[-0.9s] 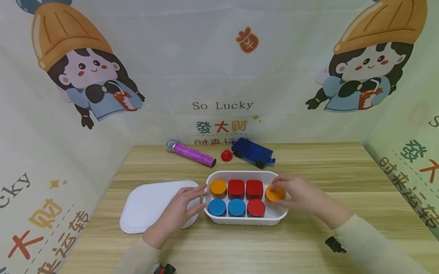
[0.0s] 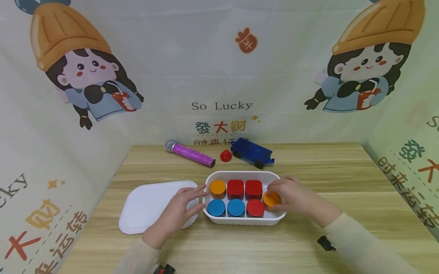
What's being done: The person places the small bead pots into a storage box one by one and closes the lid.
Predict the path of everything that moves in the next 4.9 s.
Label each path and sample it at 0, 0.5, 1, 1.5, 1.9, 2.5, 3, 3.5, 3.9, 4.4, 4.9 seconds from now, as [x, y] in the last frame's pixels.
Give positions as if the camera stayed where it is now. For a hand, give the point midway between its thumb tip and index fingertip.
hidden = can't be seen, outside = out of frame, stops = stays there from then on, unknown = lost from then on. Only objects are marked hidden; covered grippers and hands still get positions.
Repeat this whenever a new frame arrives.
white storage box lid: [158, 206] [158, 206] [158, 206] [160, 206] [160, 206] [158, 203] [156, 187] [192, 185] [212, 189] [231, 193] [235, 194]
left hand: [203, 195] [201, 192] [147, 188] [131, 197] [130, 196] [127, 190] [122, 181] [154, 177] [171, 178] [188, 180] [191, 181]
right hand: [261, 198] [271, 192] [273, 193] [273, 193] [273, 193] [273, 193] [273, 193] [273, 193] [272, 193] [272, 190] [272, 188]

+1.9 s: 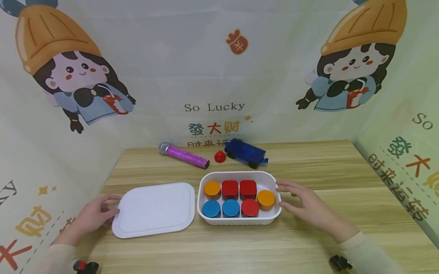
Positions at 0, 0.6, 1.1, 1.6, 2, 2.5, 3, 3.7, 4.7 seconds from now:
white storage box lid: [154, 209] [152, 206] [150, 190] [186, 187] [206, 190] [225, 194] [229, 194] [234, 188] [239, 188]
left hand: [123, 200] [120, 194] [114, 185] [147, 179] [165, 181] [182, 182] [185, 183] [185, 183] [194, 181]
right hand: [267, 192] [267, 192] [267, 192] [267, 192] [266, 192] [266, 189] [266, 188] [272, 184] [272, 178]

